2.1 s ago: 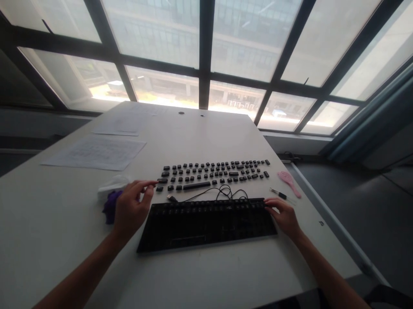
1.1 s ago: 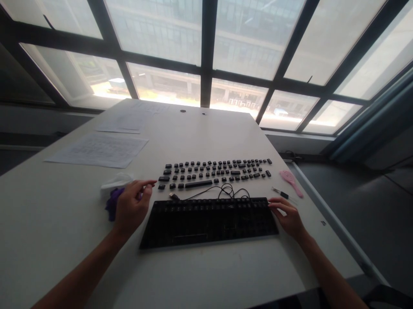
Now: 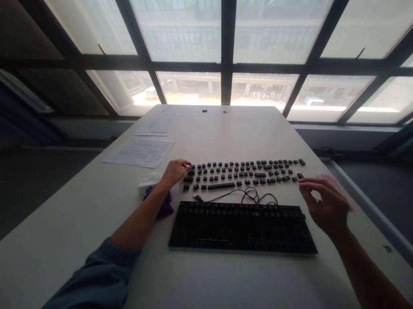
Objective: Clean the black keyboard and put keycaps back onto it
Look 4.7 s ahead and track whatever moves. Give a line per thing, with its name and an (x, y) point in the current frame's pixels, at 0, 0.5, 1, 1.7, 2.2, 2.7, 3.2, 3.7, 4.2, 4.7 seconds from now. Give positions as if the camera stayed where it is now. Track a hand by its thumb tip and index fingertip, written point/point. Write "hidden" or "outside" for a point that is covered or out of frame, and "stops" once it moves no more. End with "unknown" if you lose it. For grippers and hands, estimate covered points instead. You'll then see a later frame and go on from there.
wide black keycap: (192, 167) (192, 165) (184, 188) (181, 219) (181, 219) (181, 216) stops
long black keycap: (300, 176) (300, 176) (300, 176) (302, 177) (302, 177) (303, 176) (325, 203) (317, 240) (312, 230) (320, 224)
left hand: (192, 167)/(192, 166) (193, 166)/(193, 166) (180, 192)/(180, 192) (176, 223)/(179, 223) (176, 222)/(177, 223) (175, 218)/(178, 218) (169, 211)/(175, 208) (169, 208)/(174, 205) (167, 206)/(173, 204) (165, 206)/(173, 204)
right hand: (302, 189)/(300, 188) (295, 192)/(292, 191) (305, 180)/(305, 176) (301, 181)/(302, 175) (301, 181)/(303, 176) (304, 179)/(301, 176) (326, 210)/(327, 205) (318, 251)/(320, 246) (314, 239)/(314, 234) (321, 234)/(321, 230)

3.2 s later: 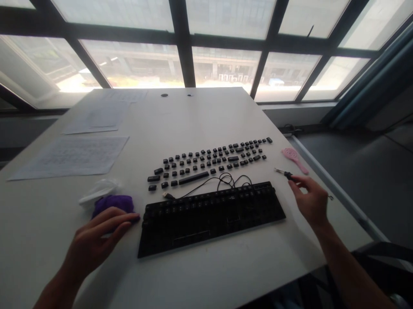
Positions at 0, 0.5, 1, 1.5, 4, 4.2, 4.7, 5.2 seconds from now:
long black keycap: (288, 176) (284, 210) (280, 202) (285, 196) (281, 208) (281, 208) (281, 207) (276, 204)
right hand: (289, 181)/(290, 177) (285, 217)/(286, 213) (282, 208)/(282, 204) (287, 203)/(287, 199) (285, 215)/(284, 211) (285, 215)/(285, 211) (283, 214)/(284, 214) (281, 213)/(278, 207)

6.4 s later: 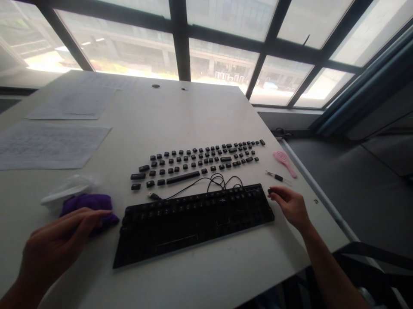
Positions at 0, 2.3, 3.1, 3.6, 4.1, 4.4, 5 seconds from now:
long black keycap: (270, 192) (261, 192) stops
left hand: (97, 218)/(107, 216) (97, 219)/(107, 217) (94, 217)/(107, 211) (128, 171)/(128, 165) (144, 169)/(144, 168) stops
right hand: (271, 193)/(270, 188) (261, 194)/(258, 195) (279, 181)/(275, 182) (260, 166)/(257, 165) (260, 160)/(259, 159) stops

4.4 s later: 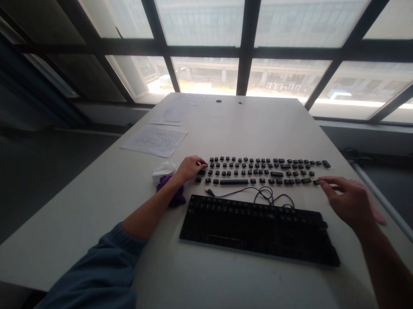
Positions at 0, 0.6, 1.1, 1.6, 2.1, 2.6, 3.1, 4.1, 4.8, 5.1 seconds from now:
small black keycap: (212, 160) (212, 160) (212, 160) (209, 159) (197, 209) (198, 214) stops
small black keycap: (216, 159) (216, 159) (216, 159) (216, 159) (216, 159) (216, 159) (216, 159) (209, 184) (208, 214) (208, 214)
left hand: (207, 165)/(206, 165) (204, 165)/(206, 163) (209, 158)/(210, 155) (208, 162)/(209, 160) (195, 212)/(199, 208) (196, 216)/(198, 214) (195, 217)/(196, 214) (196, 215)/(198, 213) (197, 216)/(196, 216) (196, 216)/(195, 216)
right hand: (322, 182)/(319, 180) (321, 185)/(319, 182) (327, 187)/(323, 184) (327, 188)/(323, 185) (272, 183)/(268, 183) (226, 162)/(224, 163) (218, 159)/(217, 160) (211, 184)/(210, 186) (208, 216)/(208, 219) (210, 215)/(209, 220)

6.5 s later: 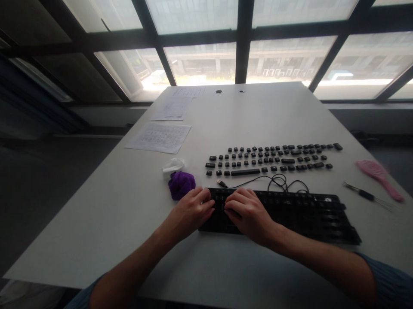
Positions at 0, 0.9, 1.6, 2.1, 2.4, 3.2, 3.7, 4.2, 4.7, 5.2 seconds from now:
small black keycap: (225, 207) (222, 207) (218, 205) stops

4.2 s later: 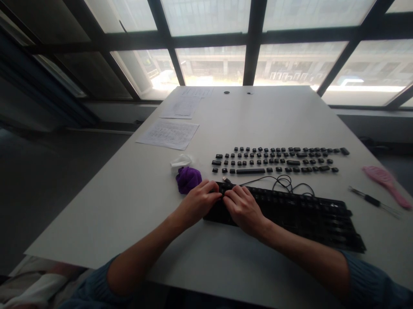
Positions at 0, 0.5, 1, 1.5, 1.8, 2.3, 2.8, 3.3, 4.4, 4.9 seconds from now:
left hand: (219, 197)/(220, 200) (220, 196)/(220, 200) (220, 197)/(220, 199) (217, 190)/(219, 190) (217, 190)/(219, 189) (218, 189)/(219, 191) (218, 190)/(219, 191) (217, 188)/(219, 188) (215, 185)/(219, 181) (215, 184)/(219, 183)
right hand: (226, 201)/(226, 205) (226, 201)/(226, 205) (226, 201)/(227, 205) (228, 201)/(228, 204) (228, 205)/(229, 207) (226, 201)/(224, 202) (225, 200)/(225, 204) (226, 198)/(225, 203) (227, 205)/(226, 210) (245, 167)/(242, 167)

